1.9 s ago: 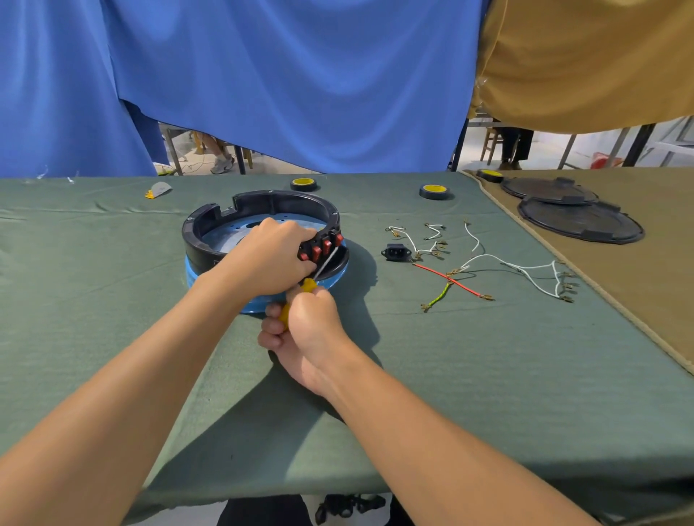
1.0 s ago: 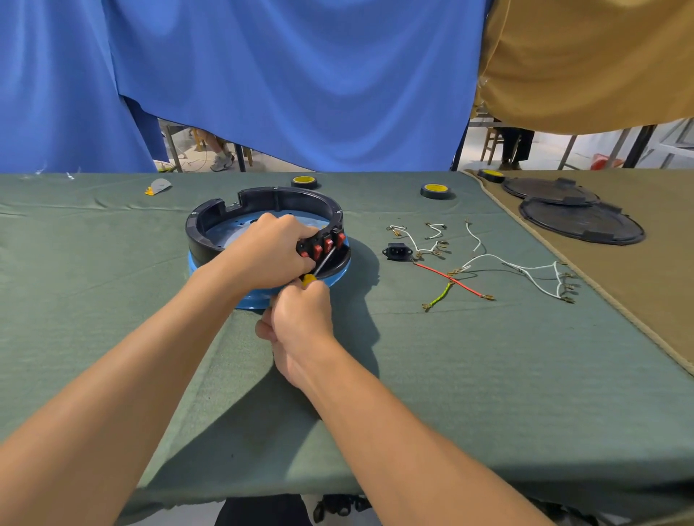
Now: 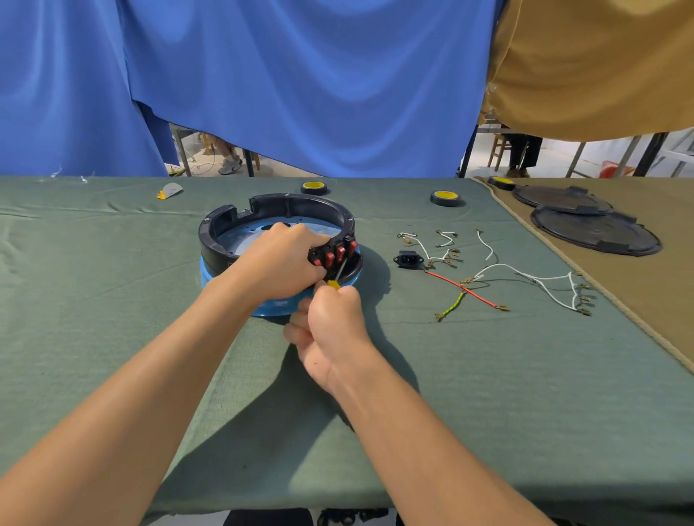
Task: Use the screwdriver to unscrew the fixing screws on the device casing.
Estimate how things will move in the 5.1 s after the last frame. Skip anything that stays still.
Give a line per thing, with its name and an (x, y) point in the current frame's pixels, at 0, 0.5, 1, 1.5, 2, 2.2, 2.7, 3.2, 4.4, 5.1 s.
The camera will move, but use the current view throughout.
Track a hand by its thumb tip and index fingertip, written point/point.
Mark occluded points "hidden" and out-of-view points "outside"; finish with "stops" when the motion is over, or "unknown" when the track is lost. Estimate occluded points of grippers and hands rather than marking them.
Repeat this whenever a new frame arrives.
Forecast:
yellow-handled screwdriver: (334, 283) (329, 286) (362, 279) (383, 232) (383, 227) (426, 225) (408, 256) (413, 239) (310, 214) (328, 198)
round black and blue device casing: (279, 252) (277, 252) (278, 252) (278, 251) (278, 251) (278, 252) (279, 252) (273, 249) (294, 231) (320, 220)
black rocker switch with red button: (352, 246) (352, 246) (352, 246) (354, 249) (358, 242) (402, 251) (395, 281) stops
left hand: (323, 264)/(338, 240) (320, 263)/(335, 241) (322, 261)/(337, 236) (322, 261)/(336, 244) (321, 262)/(336, 237) (320, 261)/(335, 233) (319, 262)/(332, 230) (312, 257)/(326, 229) (248, 250)/(243, 212) (270, 205)/(281, 201)
right hand: (317, 303)/(312, 291) (316, 292)/(302, 291) (353, 289)/(357, 294) (359, 237)/(373, 243) (359, 231)/(375, 252) (399, 241)/(423, 250) (388, 268)/(409, 277) (390, 241)/(405, 251) (295, 220)/(291, 219) (323, 194)/(316, 199)

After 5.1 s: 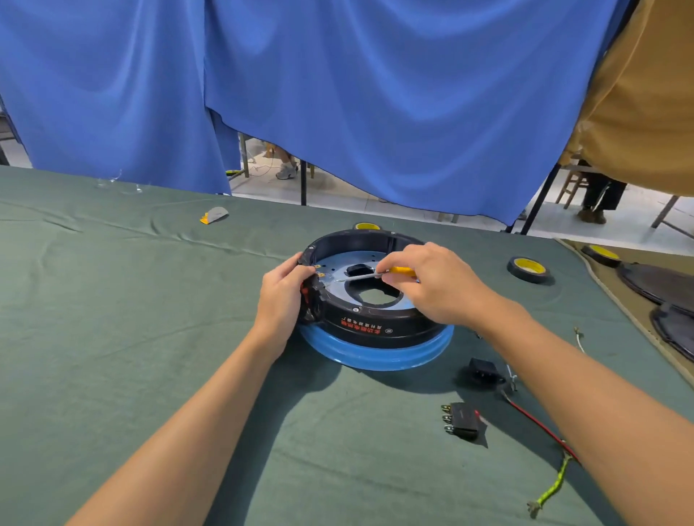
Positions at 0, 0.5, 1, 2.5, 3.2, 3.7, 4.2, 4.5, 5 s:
yellow-handled screwdriver: (388, 272) (376, 274) (364, 277) (400, 295) (402, 302) (410, 293) (412, 352) (399, 361) (381, 350)
round black and blue device casing: (373, 298) (376, 297) (375, 298) (357, 299) (336, 291) (295, 303) (296, 306) (292, 307) (291, 309)
left hand: (315, 270)/(330, 266) (317, 270)/(332, 252) (318, 268)/(332, 252) (305, 296)/(320, 284) (326, 317)/(323, 289) (349, 328)/(325, 310) (364, 298)/(355, 289) (360, 290)/(352, 303) (371, 299)/(363, 286)
right hand: (382, 269)/(372, 271) (374, 272)/(358, 268) (372, 271)/(351, 268) (386, 282)/(418, 298) (374, 286)/(387, 302) (375, 284)/(375, 295) (403, 364)/(407, 362) (401, 360)/(388, 368) (383, 355)/(374, 359)

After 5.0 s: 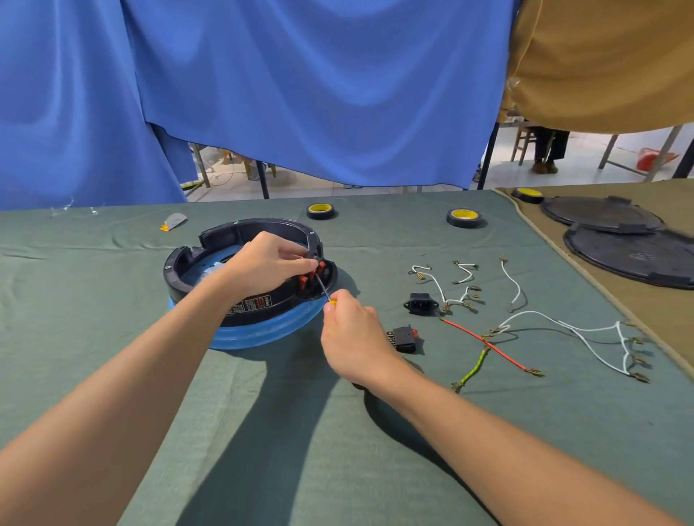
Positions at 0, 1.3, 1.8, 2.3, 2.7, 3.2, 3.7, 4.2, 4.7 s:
yellow-handled screwdriver: (330, 298) (305, 293) (312, 290) (319, 284) (330, 284) (334, 275) (389, 251) (368, 259) (438, 279)
round black and blue device casing: (249, 282) (239, 286) stops
black rocker switch with red button: (321, 266) (321, 266) (321, 266) (321, 266) (321, 266) (330, 259) (366, 277) (366, 281) (416, 303)
left hand: (317, 260)/(311, 253) (309, 254)/(274, 284) (309, 253)/(277, 280) (309, 252)/(285, 277) (308, 252)/(282, 281) (307, 253)/(277, 278) (305, 252)/(271, 279) (304, 250)/(279, 276) (304, 252)/(282, 274)
right hand: (330, 301)/(326, 309) (290, 312)/(293, 310) (311, 306)/(300, 305) (321, 288)/(315, 300) (333, 288)/(321, 299) (335, 278)/(331, 288) (384, 250)/(382, 255) (354, 272)/(357, 269) (417, 292)/(443, 301)

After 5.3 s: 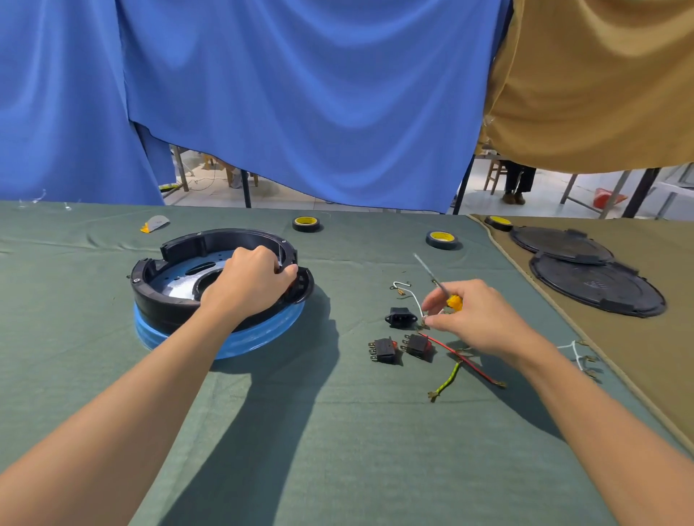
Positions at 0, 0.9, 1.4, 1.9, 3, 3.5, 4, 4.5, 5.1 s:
yellow-handled screwdriver: (449, 296) (407, 295) (352, 268) (321, 281) (328, 237) (295, 249) (287, 249) (281, 250) (282, 252)
round black and blue device casing: (219, 292) (216, 293) (237, 293) (260, 281) (298, 276) (308, 286) (306, 282) stops
left hand: (292, 262)/(270, 285) (294, 268)/(258, 288) (293, 295)/(283, 294) (265, 288)/(258, 271) (245, 258)/(244, 246) (247, 244)/(254, 253) (265, 299)/(259, 264) (271, 298)/(261, 266) (273, 299)/(257, 266)
right hand: (422, 319)/(422, 312) (382, 301)/(384, 298) (331, 273)/(327, 269) (297, 278)/(295, 278) (324, 238)/(319, 246) (293, 243)/(286, 247) (301, 241)/(286, 243) (297, 242)/(280, 244) (299, 243)/(278, 238)

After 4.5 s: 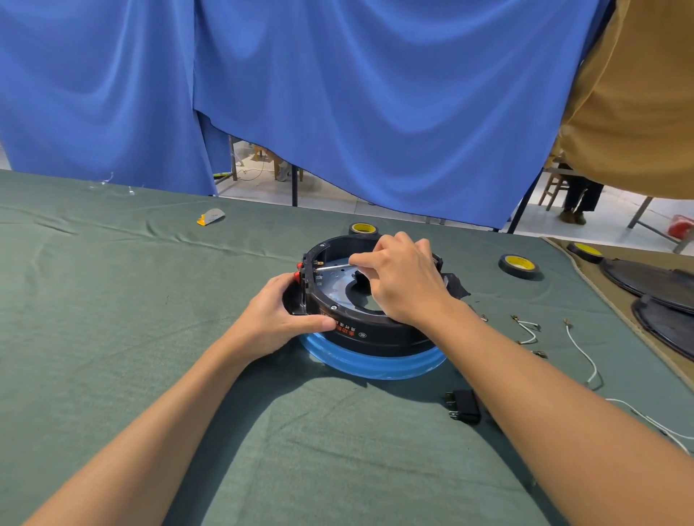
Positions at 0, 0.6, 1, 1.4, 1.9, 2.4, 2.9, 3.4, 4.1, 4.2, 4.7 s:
yellow-handled screwdriver: (347, 266) (348, 268) (345, 271) (342, 272) (343, 263) (340, 264) (338, 261) (412, 298) (438, 288) (435, 307) (385, 355)
left hand: (336, 322)/(322, 279) (338, 325)/(319, 281) (338, 324)/(319, 280) (338, 324)/(315, 275) (340, 323)/(316, 277) (339, 322)/(319, 280) (342, 320)/(321, 281) (356, 323)/(315, 287) (315, 284)/(319, 285) stops
right hand: (367, 258)/(346, 258) (369, 260)/(345, 252) (365, 262)/(341, 257) (362, 265)/(338, 260) (369, 259)/(345, 247) (364, 258)/(340, 245) (361, 263)/(337, 249) (403, 295)/(443, 277) (410, 276)/(440, 283) (407, 295)/(433, 298) (382, 351)/(390, 364)

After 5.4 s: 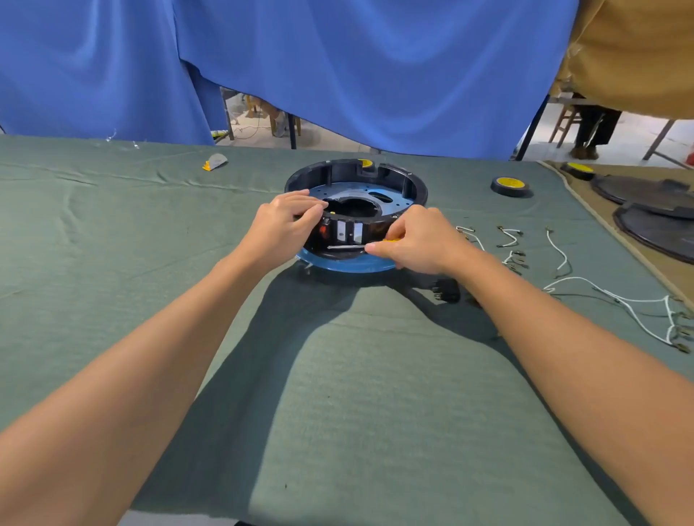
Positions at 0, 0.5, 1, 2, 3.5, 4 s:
yellow-handled screwdriver: (367, 246) (379, 253) (382, 249) (384, 235) (400, 256) (376, 254)
round black and blue device casing: (356, 214) (356, 214) (357, 215) (345, 212) (297, 232) (295, 235)
left hand: (315, 202)/(326, 205) (318, 204)/(328, 206) (318, 203)/(327, 203) (316, 202)/(324, 203) (352, 239)/(330, 235) (355, 235)/(339, 241)
right hand: (366, 243)/(392, 264) (375, 252)/(386, 260) (381, 250)/(402, 273) (381, 239)/(390, 242) (396, 250)/(410, 272) (381, 256)/(380, 281)

